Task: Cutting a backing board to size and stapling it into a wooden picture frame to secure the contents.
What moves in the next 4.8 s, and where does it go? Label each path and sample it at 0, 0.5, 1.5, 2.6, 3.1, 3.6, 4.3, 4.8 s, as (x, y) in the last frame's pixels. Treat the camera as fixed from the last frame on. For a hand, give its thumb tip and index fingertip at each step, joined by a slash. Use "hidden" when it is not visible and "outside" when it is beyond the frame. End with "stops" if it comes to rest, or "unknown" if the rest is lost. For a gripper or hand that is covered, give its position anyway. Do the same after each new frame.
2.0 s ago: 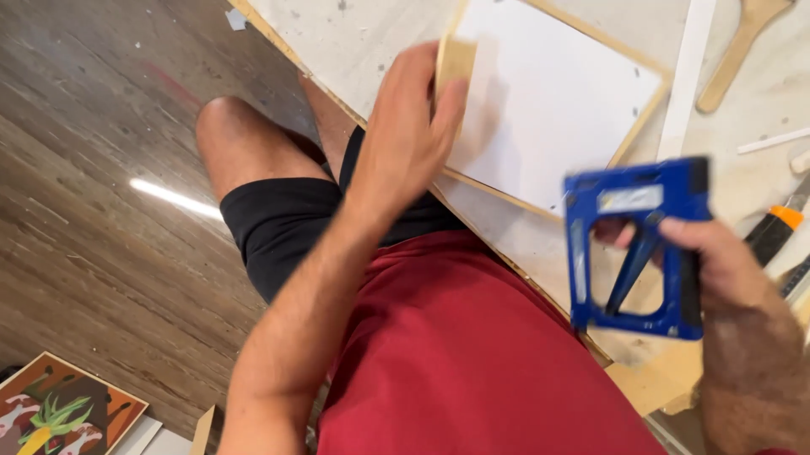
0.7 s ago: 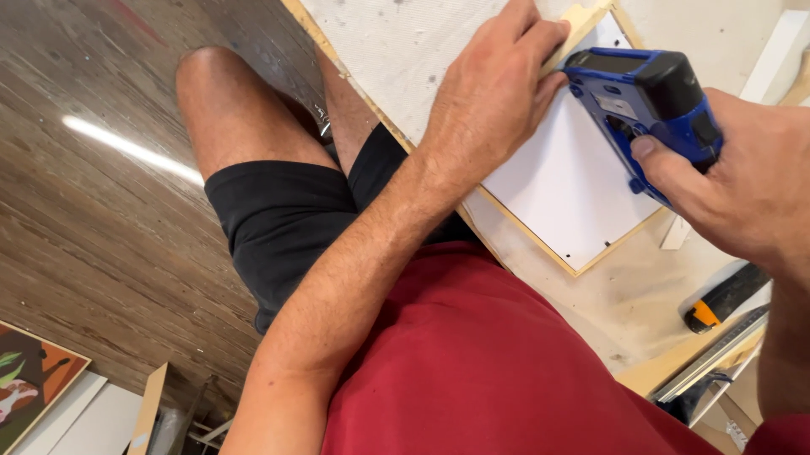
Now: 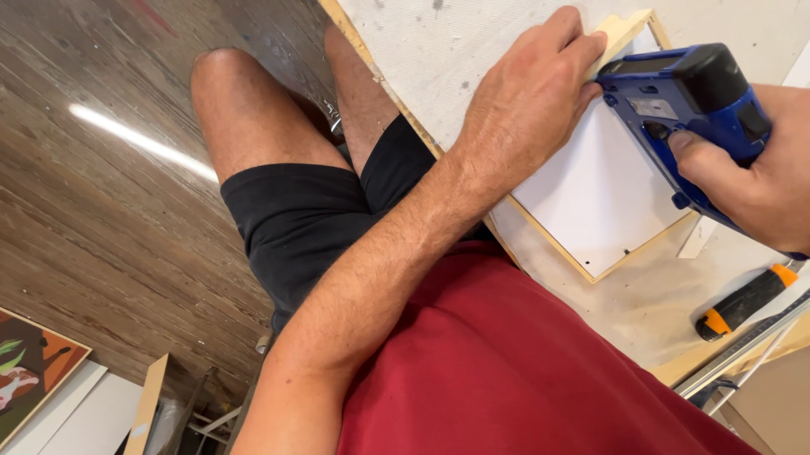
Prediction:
blue staple gun: (683, 126) (710, 165) (586, 184) (592, 185) hidden hidden hidden outside
small wooden block: (607, 38) (560, 83) (533, 103) (534, 107) (556, 96) (568, 87) (717, 60) (687, 68)
wooden picture frame with white backing: (595, 164) (596, 168) (621, 134) (622, 132) (657, 167) (678, 165) (630, 152) (626, 152)
left hand: (597, 91)/(589, 60) (542, 127)/(525, 122) (512, 148)/(513, 123) (517, 147)/(508, 139) (549, 122)/(535, 109) (573, 90)/(567, 73) (535, 177)/(546, 103) (540, 191)/(543, 115)
right hand: (676, 133)/(696, 150) (697, 174)/(714, 150) (600, 210)/(652, 226) (608, 204)/(651, 221) unknown

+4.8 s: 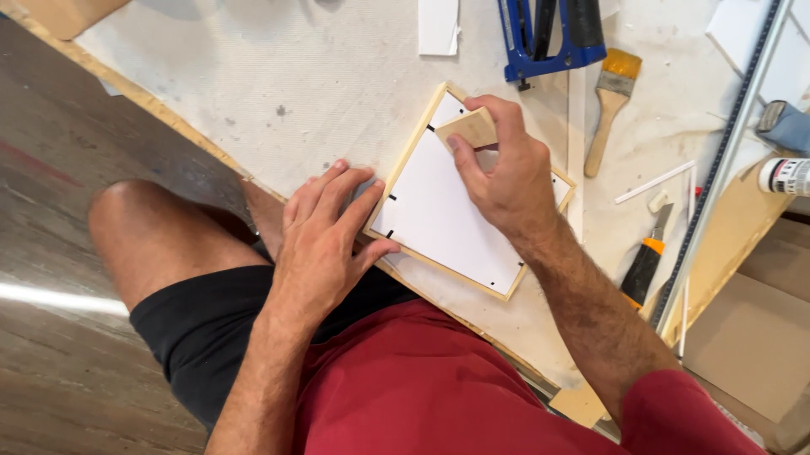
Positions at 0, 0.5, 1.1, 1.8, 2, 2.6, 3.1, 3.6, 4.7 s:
small wooden block: (466, 130) (458, 121) (488, 104) (592, 122) (594, 172) (585, 183) (591, 212) (584, 213) (544, 263)
right hand: (455, 139)/(471, 106) (449, 125)/(463, 104) (474, 111)/(500, 85) (572, 127)/(602, 112) (581, 173)/(606, 158) (574, 187)/(598, 169) (583, 212)/(599, 196) (575, 216)/(591, 196) (537, 261)/(541, 251)

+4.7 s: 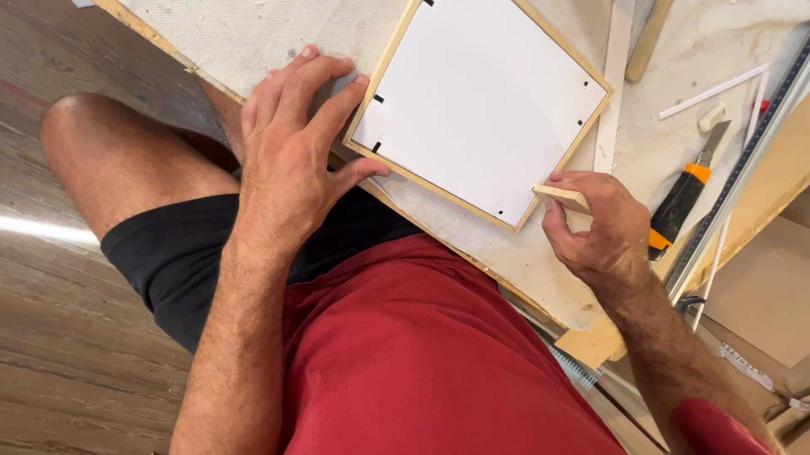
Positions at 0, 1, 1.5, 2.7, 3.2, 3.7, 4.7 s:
small wooden block: (562, 198) (533, 211) (395, 150) (674, 176) stops
wooden-handled paintbrush: (649, 35) (649, 35) (649, 35) (664, 25) (530, 167) (532, 205) (588, 157)
left hand: (395, 170)/(362, 87) (391, 173)/(361, 87) (394, 171)/(362, 87) (394, 171)/(364, 88) (386, 167)/(370, 87) (385, 170)/(369, 87) (378, 164)/(365, 81)
right hand: (554, 196)/(559, 184) (512, 204)/(529, 190) (399, 146)/(392, 134) (648, 50)/(666, 59) (596, 163)/(577, 149) (600, 187)/(590, 187) (638, 191)/(608, 180)

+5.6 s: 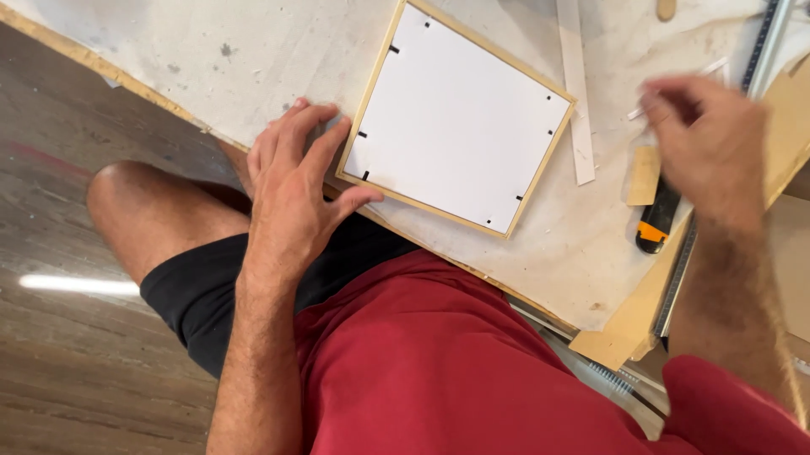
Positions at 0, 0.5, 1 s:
left hand: (383, 189)/(348, 122) (376, 113)/(360, 89) (224, 174)/(244, 129)
right hand: (643, 103)/(641, 89) (569, 158)/(568, 128) (662, 194)/(656, 157)

